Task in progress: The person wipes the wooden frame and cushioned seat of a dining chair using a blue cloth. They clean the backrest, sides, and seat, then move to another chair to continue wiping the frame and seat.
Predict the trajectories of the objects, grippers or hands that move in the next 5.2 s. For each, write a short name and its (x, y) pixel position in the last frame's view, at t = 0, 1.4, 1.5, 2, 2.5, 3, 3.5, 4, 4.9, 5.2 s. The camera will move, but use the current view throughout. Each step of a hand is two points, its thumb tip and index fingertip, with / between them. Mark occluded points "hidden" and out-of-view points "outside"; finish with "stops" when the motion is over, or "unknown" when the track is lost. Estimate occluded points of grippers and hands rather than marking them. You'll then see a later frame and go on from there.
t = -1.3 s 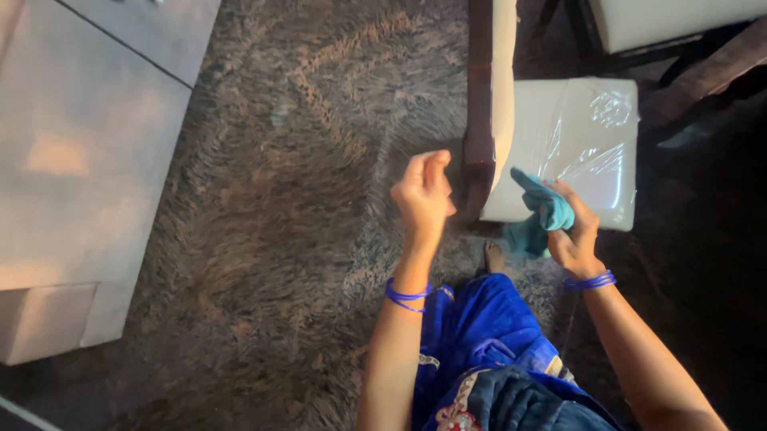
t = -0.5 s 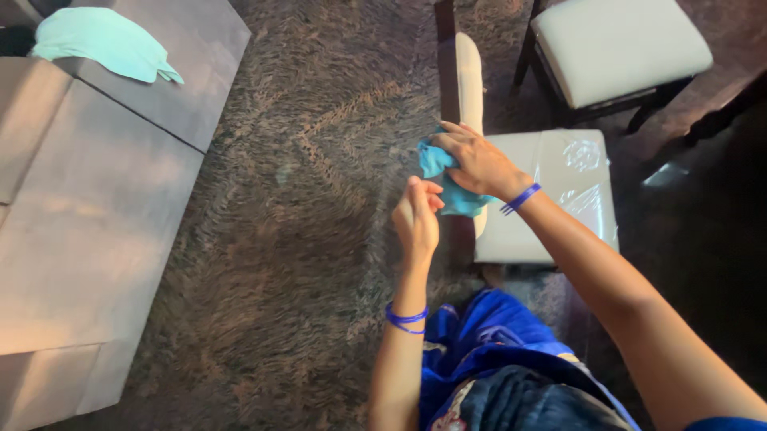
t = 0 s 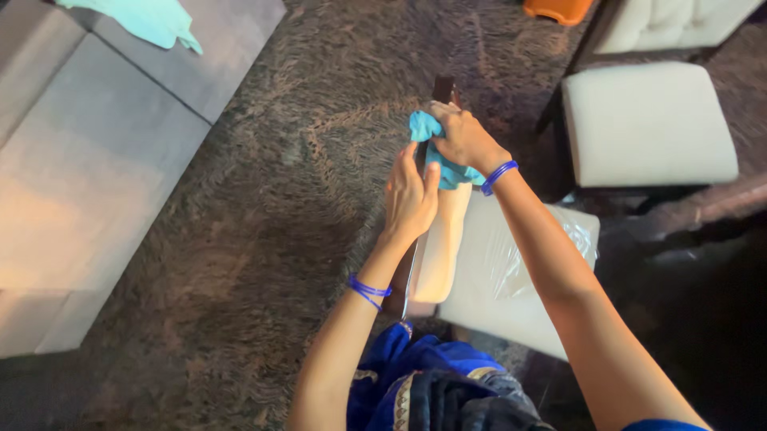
blue cleaning cloth: (441, 153) (451, 95) (449, 103) (460, 145) (450, 106) (456, 138) (451, 140) (452, 95) (458, 177) (455, 158)
left hand: (434, 165)/(413, 142) (464, 96)/(437, 59) (465, 93)/(440, 57) (471, 86)/(455, 61) (468, 84)/(458, 64) (470, 82)/(462, 69) (467, 68)/(457, 48) (463, 72)/(445, 48) (470, 70)/(446, 53) (471, 72)/(449, 53)
right hand: (437, 137)/(427, 111) (446, 83)/(433, 95) (442, 91)/(432, 105) (453, 131)/(444, 139) (448, 101)/(432, 112) (463, 138)/(444, 143) (450, 127)/(444, 125) (451, 95)/(427, 87) (462, 191)/(447, 174) (462, 169)/(449, 161)

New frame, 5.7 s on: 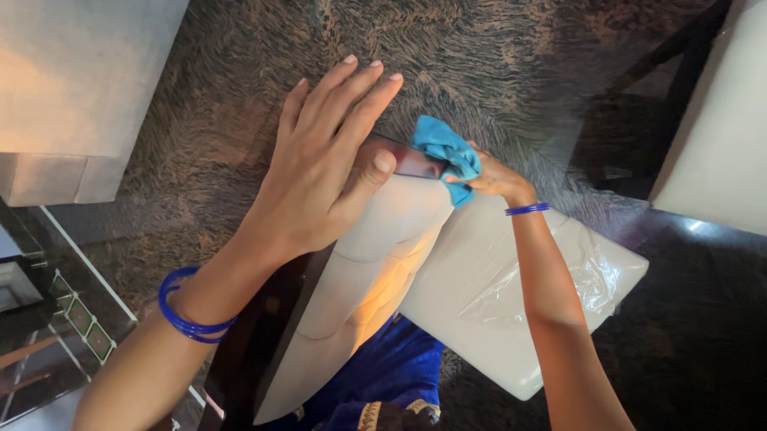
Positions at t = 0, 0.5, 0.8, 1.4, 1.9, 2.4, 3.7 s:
blue cleaning cloth: (448, 153) (456, 161) (456, 161) (460, 153) (480, 166) (469, 233) (449, 180)
left hand: (394, 160)/(392, 82) (391, 156)/(390, 76) (383, 150)/(389, 81) (384, 143)/(389, 82) (373, 135)/(382, 97) (344, 106)/(333, 101) (473, 376)/(508, 330)
right hand: (441, 180)/(432, 146) (459, 176)/(462, 158) (458, 177)/(460, 164) (454, 171)/(456, 162) (475, 177)/(477, 168) (464, 246)/(499, 225) (447, 208)/(446, 183)

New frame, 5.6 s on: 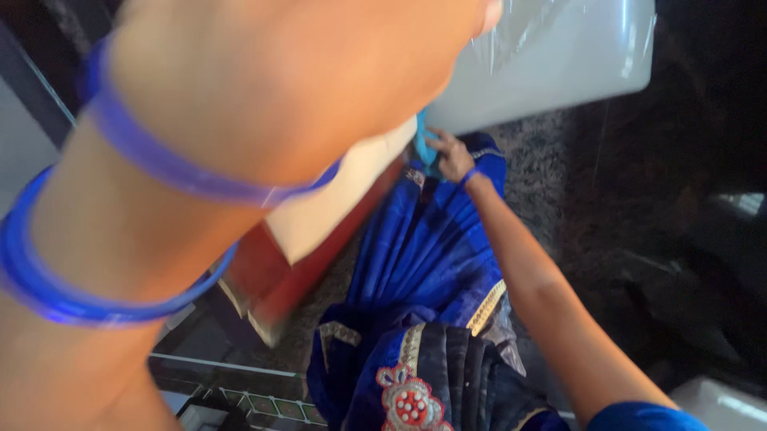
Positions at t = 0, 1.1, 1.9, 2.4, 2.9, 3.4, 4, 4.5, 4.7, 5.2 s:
blue cleaning cloth: (424, 141) (433, 153) (415, 144) (420, 179) (429, 156) (434, 217) (452, 299) (505, 284) (580, 268) (528, 356)
left hand: (396, 139)/(418, 51) (351, 250)/(328, 214) (336, 249)/(323, 214) (329, 246)/(315, 208) (320, 231)/(308, 195) (303, 216)/(299, 190) (303, 243)/(267, 207) (303, 330)/(239, 324) (315, 333)/(270, 322) (488, 401)/(463, 347)
right hand: (444, 156)/(421, 139) (442, 164)/(440, 142) (424, 166)/(425, 140) (421, 183)/(424, 166) (432, 166)/(433, 138) (445, 223)/(441, 196) (472, 312)/(458, 271) (530, 292)/(516, 261) (602, 272)/(579, 248) (561, 322)/(525, 286)

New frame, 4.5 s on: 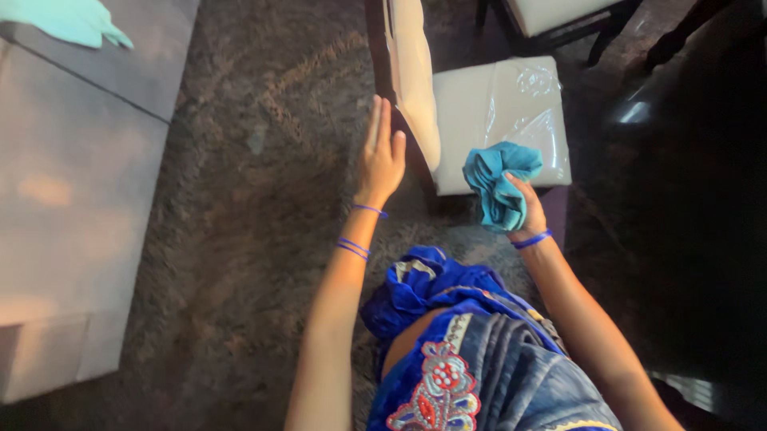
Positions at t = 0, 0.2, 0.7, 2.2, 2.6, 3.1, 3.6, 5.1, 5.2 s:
blue cleaning cloth: (499, 182) (539, 193) (513, 206) (386, 38) outside (370, 7) outside (245, 43) (237, 55)
wooden dining chair with plastic-covered seat: (449, 114) (449, 114) (449, 114) (449, 114) (449, 114) (449, 114) (449, 114) (372, 111) (366, 113)
left hand: (400, 134)/(384, 101) (399, 148)/(386, 124) (492, 194)/(477, 182) (403, 43)/(403, 15) outside (405, 23)/outside outside (235, 33)/(253, 21) (225, 46)/(242, 31)
right hand: (513, 177)/(505, 167) (551, 188)/(538, 182) (530, 192)/(509, 183) (382, 96)/(397, 67) (376, 95)/(398, 66) (375, 89)/(397, 69) (368, 65)/(391, 60) (388, 146)/(392, 146) (392, 146)/(396, 146)

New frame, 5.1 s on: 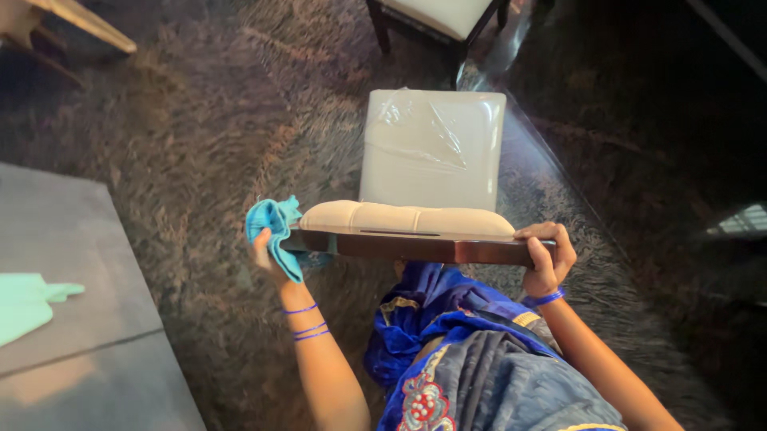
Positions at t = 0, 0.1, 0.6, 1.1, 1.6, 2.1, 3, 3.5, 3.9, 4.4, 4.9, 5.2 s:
blue cleaning cloth: (278, 233) (280, 252) (289, 281) (291, 277) (296, 232) (323, 160) (512, 24) outside outside (490, 2) (486, 33) (484, 19)
wooden dining chair with plastic-covered seat: (425, 204) (423, 209) (418, 209) (418, 202) (402, 156) (398, 85) (425, 33) (417, 50) (425, 59) (450, 66) (446, 75) (447, 76)
left hand: (265, 232)/(268, 206) (266, 253)/(267, 225) (275, 283)/(272, 258) (278, 279)/(272, 254) (282, 233)/(275, 218) (307, 157)/(291, 162) (519, 32)/(497, 4) (376, 100)/(348, 101) (417, 110)/(390, 128) (460, 89)/(446, 102) (456, 87)/(439, 91) (459, 83)/(451, 102)
right hand: (534, 241)/(530, 237) (538, 238)/(534, 234) (541, 205)/(533, 203) (540, 190)/(534, 189) (521, 96)/(514, 104) outside (479, 74)/(502, 46) (450, 19)/(471, 8) (461, 12)/outside (479, 31)/(469, 18) (480, 65)/(475, 45) (481, 48)/(481, 25)

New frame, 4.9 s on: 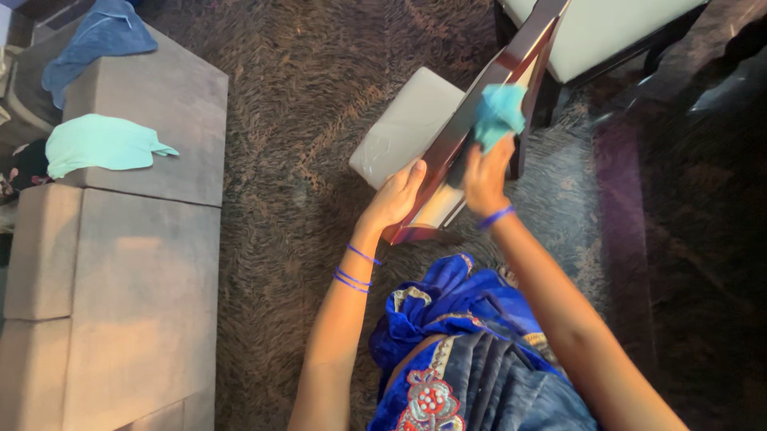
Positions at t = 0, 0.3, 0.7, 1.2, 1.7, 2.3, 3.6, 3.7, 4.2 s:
blue cleaning cloth: (497, 117) (504, 102) (474, 163) (460, 213) (456, 182) (455, 186) (566, 97) (593, 93) (556, 46)
wooden dining chair with plastic-covered seat: (437, 141) (434, 143) (430, 147) (420, 164) (410, 170) (435, 151) (465, 118) stops
left hand: (420, 163)/(425, 153) (422, 161)/(427, 168) (424, 159)/(435, 160) (425, 156)/(440, 151) (430, 153)/(446, 149) (432, 155)/(437, 142) (594, 42)/(600, 3) (603, 80)/(604, 59) (545, 27)/outside
right hand: (476, 145)/(482, 124) (490, 129)/(499, 106) (475, 174)/(477, 157) (447, 228)/(464, 203) (443, 198)/(464, 182) (437, 202)/(439, 183) (575, 86)/(567, 83) (587, 94)/(577, 83) (554, 52)/(552, 37)

